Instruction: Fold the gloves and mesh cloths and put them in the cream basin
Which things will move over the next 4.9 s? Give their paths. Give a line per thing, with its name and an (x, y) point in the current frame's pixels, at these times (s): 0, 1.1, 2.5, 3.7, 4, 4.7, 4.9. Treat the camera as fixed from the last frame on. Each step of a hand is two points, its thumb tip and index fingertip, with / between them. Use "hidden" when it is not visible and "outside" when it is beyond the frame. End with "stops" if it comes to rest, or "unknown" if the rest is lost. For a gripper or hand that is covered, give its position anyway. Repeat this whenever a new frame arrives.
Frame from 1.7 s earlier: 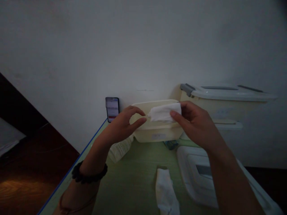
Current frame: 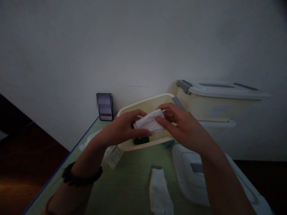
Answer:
folded white glove: (149, 122) (150, 126) (157, 127) hidden hidden hidden hidden
cream plastic basin: (151, 121) (151, 121) (150, 123) (143, 115) stops
left hand: (152, 135)/(148, 125) (147, 127)/(145, 131) (148, 129)/(150, 126) (122, 103)/(122, 100) (122, 103)/(121, 99) (118, 101)/(114, 97) (119, 103)/(117, 97)
right hand: (157, 119)/(155, 113) (157, 123)/(153, 117) (166, 121)/(165, 113) (163, 112)/(162, 112) (163, 112)/(160, 113) (160, 113)/(159, 111) (160, 112)/(158, 112)

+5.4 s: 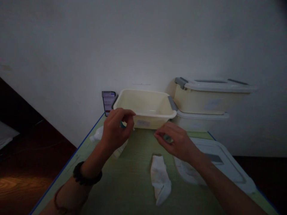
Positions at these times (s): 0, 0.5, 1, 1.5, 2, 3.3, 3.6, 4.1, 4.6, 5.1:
white fabric glove: (160, 179) (160, 179) (161, 175) (151, 153) (150, 155) (153, 155) (154, 156) (155, 149) stops
left hand: (131, 116)/(135, 115) (144, 143)/(150, 141) (152, 159)/(153, 150) (151, 150)/(152, 142) (152, 151)/(150, 144) (151, 154)/(153, 148) (151, 153)/(153, 147) (149, 146)/(143, 150) (148, 144)/(145, 146) (145, 139)/(145, 145)
right hand: (157, 135)/(156, 137) (159, 147)/(156, 149) (156, 159)/(155, 159) (156, 147)/(156, 145) (156, 149)/(153, 147) (153, 153)/(153, 140) (160, 149)/(159, 140) (165, 140)/(168, 141) (169, 133)/(169, 136) (169, 132)/(167, 136)

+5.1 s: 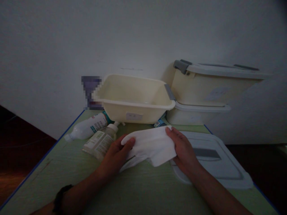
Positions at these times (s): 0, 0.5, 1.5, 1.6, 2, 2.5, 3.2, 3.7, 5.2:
white fabric glove: (149, 148) (151, 156) (145, 170) (146, 170) (146, 172) (142, 155) (144, 155) (140, 157) (142, 158)
left hand: (135, 137)/(136, 143) (137, 151)/(141, 149) (143, 149)/(139, 155) (144, 149)/(139, 154) (144, 151)/(140, 158) (138, 143)/(137, 148) (142, 149)/(138, 144) (141, 149)/(133, 152) (141, 161)/(140, 155)
right hand: (165, 128)/(162, 132) (154, 140)/(157, 143) (142, 156)/(143, 160) (142, 155)/(144, 160) (139, 161)/(144, 163) (149, 150)/(153, 153) (155, 146)/(153, 147) (150, 154)/(146, 149) (144, 163)/(144, 162)

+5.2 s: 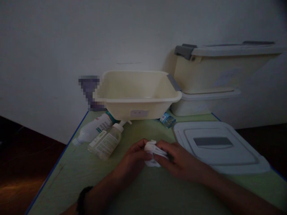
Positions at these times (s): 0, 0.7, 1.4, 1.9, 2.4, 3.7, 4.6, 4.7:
white fabric glove: (153, 153) (152, 149) (153, 138) (158, 133) (151, 136) (159, 136) (156, 141) (157, 141)
left hand: (153, 157)/(151, 151) (152, 144)/(147, 144) (153, 138)/(155, 146) (156, 137)/(151, 134) (149, 132)/(145, 129) (154, 137)/(152, 131) (154, 144)/(148, 140) (154, 144)/(149, 141)
right hand: (155, 159)/(155, 157) (157, 161)/(153, 158) (156, 141)/(157, 142) (162, 133)/(158, 131) (160, 134)/(160, 119) (169, 127)/(167, 119) (164, 137)/(162, 133) (164, 139)/(161, 136)

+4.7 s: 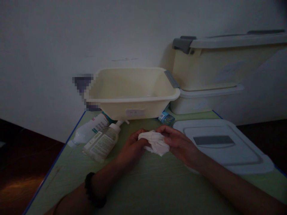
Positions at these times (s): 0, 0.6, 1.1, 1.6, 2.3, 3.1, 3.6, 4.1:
white fabric glove: (154, 142) (156, 148) (156, 145) (158, 147) (153, 140) (151, 141) (154, 143) (155, 144)
left hand: (151, 144)/(146, 141) (150, 153)/(147, 144) (154, 142)/(149, 133) (155, 143)/(153, 139) (151, 138)/(145, 133) (152, 143)/(148, 137) (150, 140)/(149, 134) (151, 135)/(151, 133)
right hand: (161, 140)/(158, 136) (158, 139)/(162, 142) (160, 133)/(167, 146) (160, 142)/(169, 149) (157, 143)/(159, 144) (155, 138)/(153, 131) (160, 131)/(160, 133) (157, 134)/(157, 135)

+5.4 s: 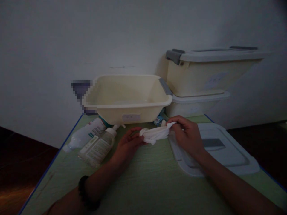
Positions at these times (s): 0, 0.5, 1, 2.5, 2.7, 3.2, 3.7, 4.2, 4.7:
white fabric glove: (155, 133) (157, 139) (155, 141) (158, 139) (158, 140) (161, 139) (158, 141) (163, 139) (158, 138)
left hand: (145, 137)/(141, 129) (147, 142)/(143, 128) (144, 135)/(139, 129) (139, 131)/(138, 128) (141, 133)/(139, 128) (140, 132)/(140, 128) (147, 138)/(142, 132) (148, 139)/(145, 134) (139, 131)/(138, 128)
right hand: (173, 126)/(167, 125) (170, 124)/(168, 127) (157, 133)/(156, 133) (159, 131)/(162, 131) (157, 133)/(158, 132) (162, 129)/(163, 135) (160, 129)/(161, 135) (167, 122)/(169, 131) (164, 123)/(168, 134)

